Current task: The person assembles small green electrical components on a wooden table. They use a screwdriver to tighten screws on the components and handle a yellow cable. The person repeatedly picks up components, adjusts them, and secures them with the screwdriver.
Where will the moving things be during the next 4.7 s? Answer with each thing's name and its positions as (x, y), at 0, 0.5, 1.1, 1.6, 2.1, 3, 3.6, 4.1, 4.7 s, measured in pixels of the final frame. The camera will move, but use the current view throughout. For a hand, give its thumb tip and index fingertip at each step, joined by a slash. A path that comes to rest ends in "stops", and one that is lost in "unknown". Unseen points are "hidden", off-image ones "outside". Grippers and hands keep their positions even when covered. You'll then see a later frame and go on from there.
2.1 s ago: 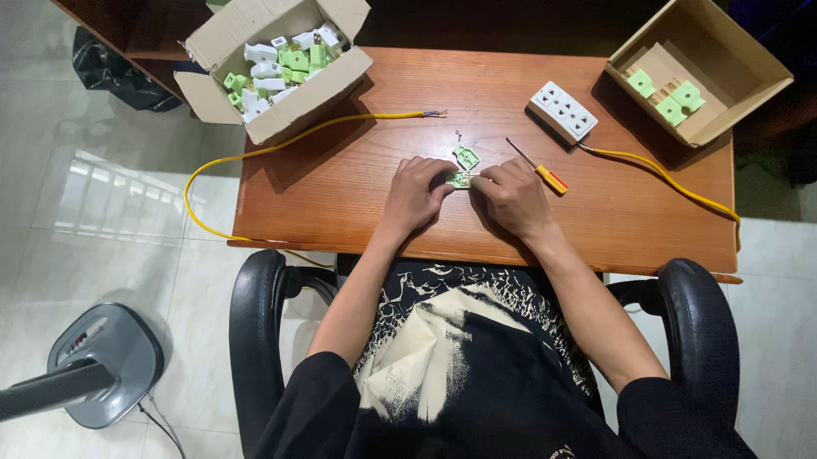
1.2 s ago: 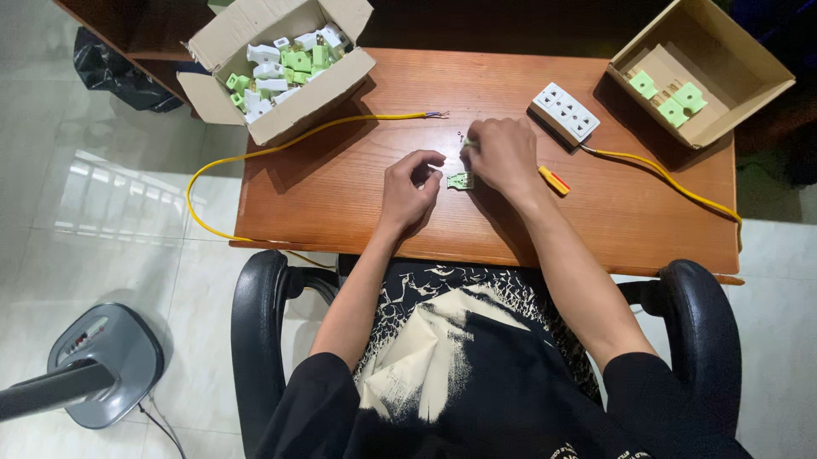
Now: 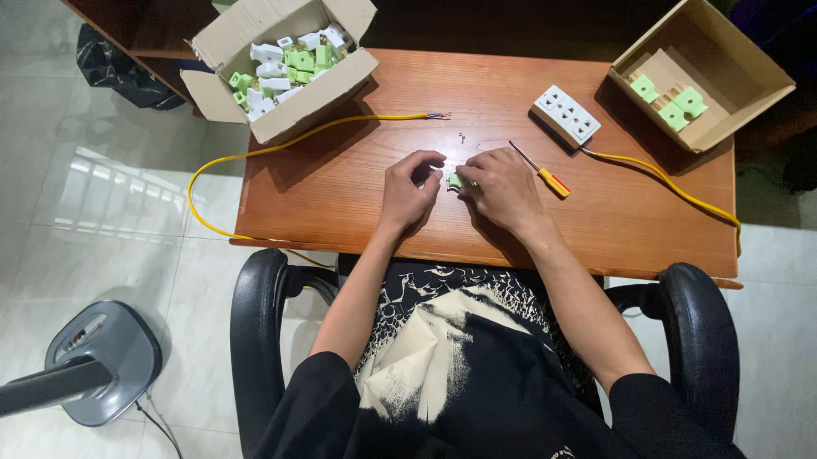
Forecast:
green two-pin plug: (457, 184) (457, 186) (464, 184) (461, 185) (459, 184) (466, 188) (482, 168) (481, 165) (464, 153)
left hand: (440, 173)/(445, 158) (457, 194)/(461, 168) (456, 195)/(458, 178) (456, 194)/(458, 177) (456, 195)/(457, 179) (469, 196)/(466, 181) (483, 179)/(479, 164) (484, 173)/(480, 162) (472, 166)/(462, 156)
right hand: (463, 190)/(459, 176) (464, 193)/(462, 183) (463, 143)/(463, 136) (466, 176)/(465, 171) (466, 191)/(465, 188) (477, 141)/(475, 139) (488, 168)/(485, 162) (486, 173)/(484, 167) (529, 181)/(540, 165)

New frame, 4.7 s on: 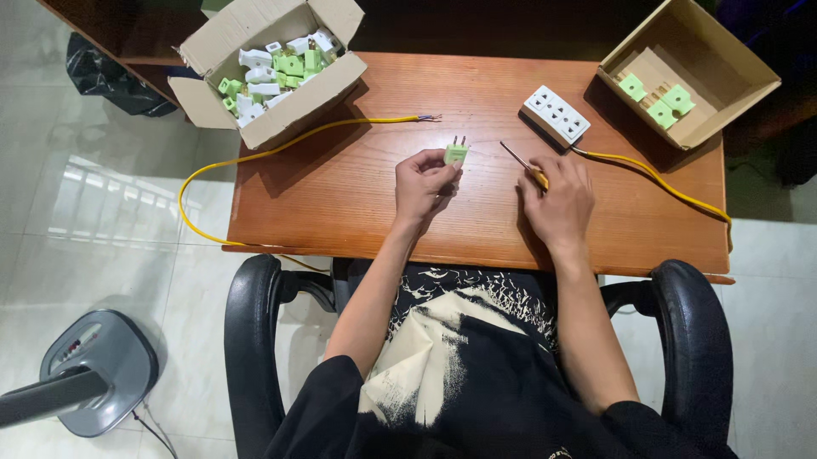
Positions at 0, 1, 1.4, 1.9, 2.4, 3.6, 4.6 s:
red and yellow screwdriver: (534, 173) (504, 175) (501, 180) (507, 185) (504, 176) stops
right hand: (521, 180)/(531, 164) (515, 182)/(508, 170) (503, 182)/(501, 172) (496, 179)/(516, 180) (501, 180)/(520, 162) (496, 182)/(524, 165) (505, 179)/(521, 178)

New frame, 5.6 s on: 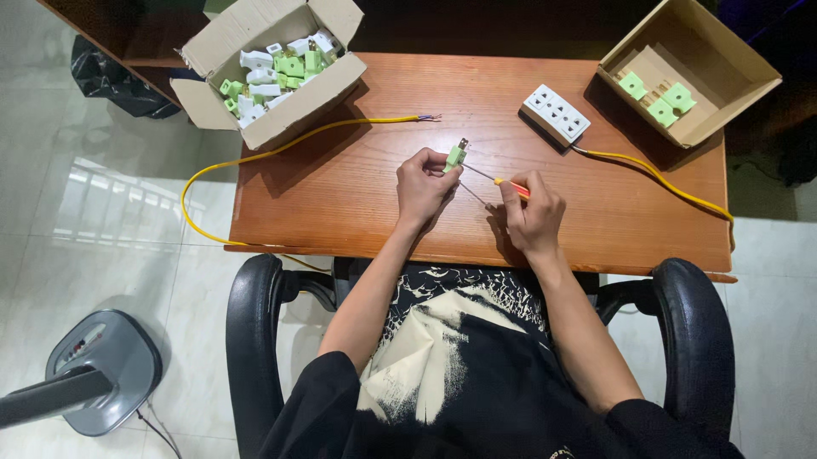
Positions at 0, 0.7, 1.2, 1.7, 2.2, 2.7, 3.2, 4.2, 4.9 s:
green two-pin plug: (456, 157) (455, 157) (453, 158) (444, 148) (443, 145) (480, 116) (653, 62) (650, 73) (650, 73)
red and yellow screwdriver: (500, 182) (496, 190) (491, 193) (520, 174) (476, 104) (488, 110) stops
left hand: (460, 170)/(452, 159) (457, 171)/(449, 158) (456, 171)/(447, 160) (450, 164)/(439, 150) (444, 157)/(436, 136) (449, 158)/(429, 124) (449, 155)/(431, 123) (355, 143)/(348, 122) (267, 68)/(275, 70)
right hand: (499, 181)/(511, 186) (490, 191)/(503, 202) (484, 193)/(495, 197) (504, 169)/(502, 172) (468, 123)/(479, 115) (474, 124)/(470, 119) (662, 64)/(664, 55) (600, 155)/(611, 163) (558, 242)/(562, 240)

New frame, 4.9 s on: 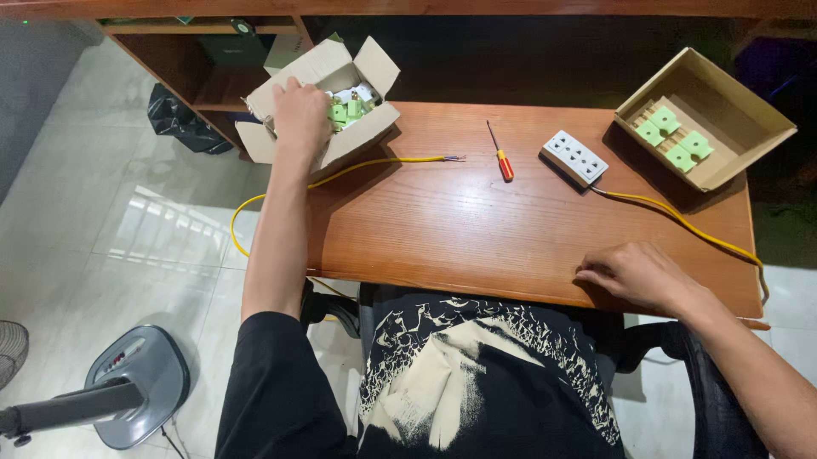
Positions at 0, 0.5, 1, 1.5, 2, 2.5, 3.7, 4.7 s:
red and yellow screwdriver: (500, 156) (500, 156) (502, 153) (513, 184) (531, 198) (521, 208) (543, 204) (523, 213)
green two-pin plug: hidden hidden (460, 174) (467, 174) (464, 182) (481, 181) (480, 194) (482, 180)
left hand: (315, 111)/(322, 113) (327, 104)/(324, 94) (468, 186)/(464, 173) (476, 187)/(467, 175) (478, 186)/(476, 181) (484, 191)/(474, 187) (498, 209)/(490, 181) (482, 187)/(478, 173)
right hand: (578, 277)/(583, 276) (563, 272)/(560, 273) (486, 200)/(489, 160) (522, 193)/(508, 177) (546, 188)/(532, 178) (512, 207)/(509, 204) (555, 196)/(555, 192) (519, 207)/(522, 205)

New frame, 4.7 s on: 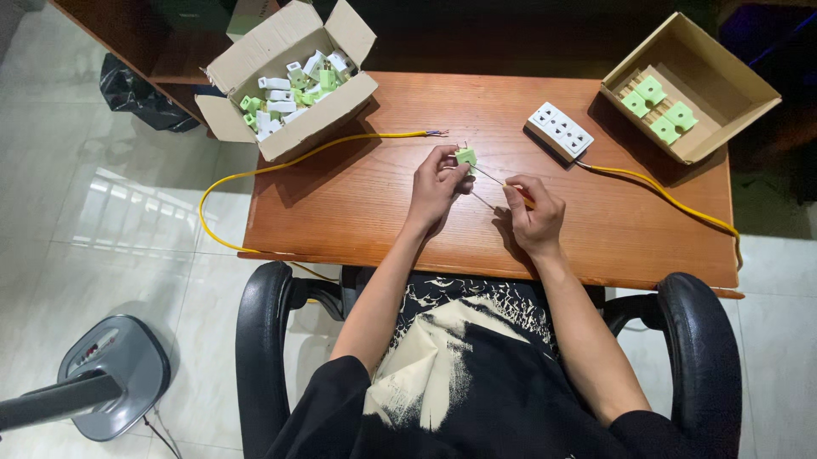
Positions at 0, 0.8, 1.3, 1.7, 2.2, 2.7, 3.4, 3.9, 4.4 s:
red and yellow screwdriver: (513, 193) (499, 189) (501, 174) (505, 172) (503, 172) (503, 166) stops
left hand: (467, 165)/(462, 149) (469, 170)/(463, 160) stops
right hand: (505, 185)/(507, 182) (495, 193)/(501, 189) (506, 169)/(512, 169) (502, 173)/(508, 179) (511, 166)/(504, 147) (489, 174)/(500, 145) (501, 160)/(498, 149) (492, 171)/(495, 136) (507, 177)/(493, 134)

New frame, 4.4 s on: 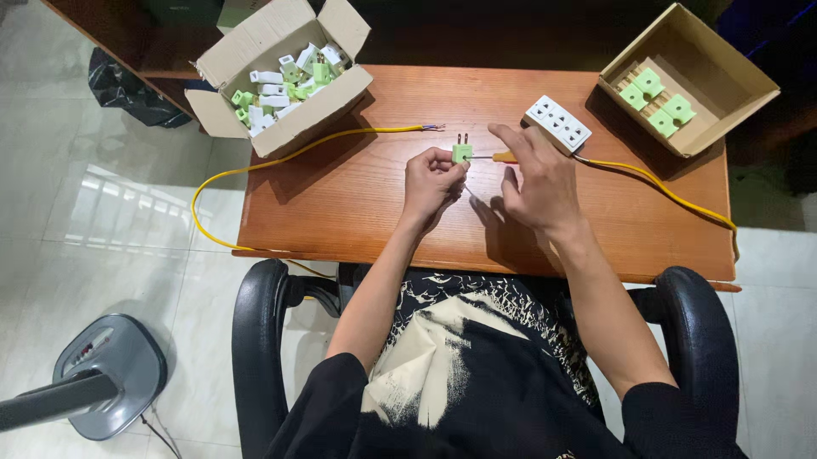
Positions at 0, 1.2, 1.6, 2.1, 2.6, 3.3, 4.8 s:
red and yellow screwdriver: (499, 157) (499, 153) (500, 153) (506, 140) (514, 118) stops
left hand: (468, 164)/(459, 159) (468, 162)/(459, 158) (468, 163)/(460, 159) (469, 159)/(461, 156) (474, 159)/(465, 158) (467, 148)/(461, 145) (452, 142)/(456, 138)
right hand: (506, 171)/(491, 127) (503, 165)/(487, 132) (503, 161)/(491, 136) (508, 157)/(506, 149) (465, 179)/(465, 139) (460, 162)/(464, 136) (470, 157)/(477, 112)

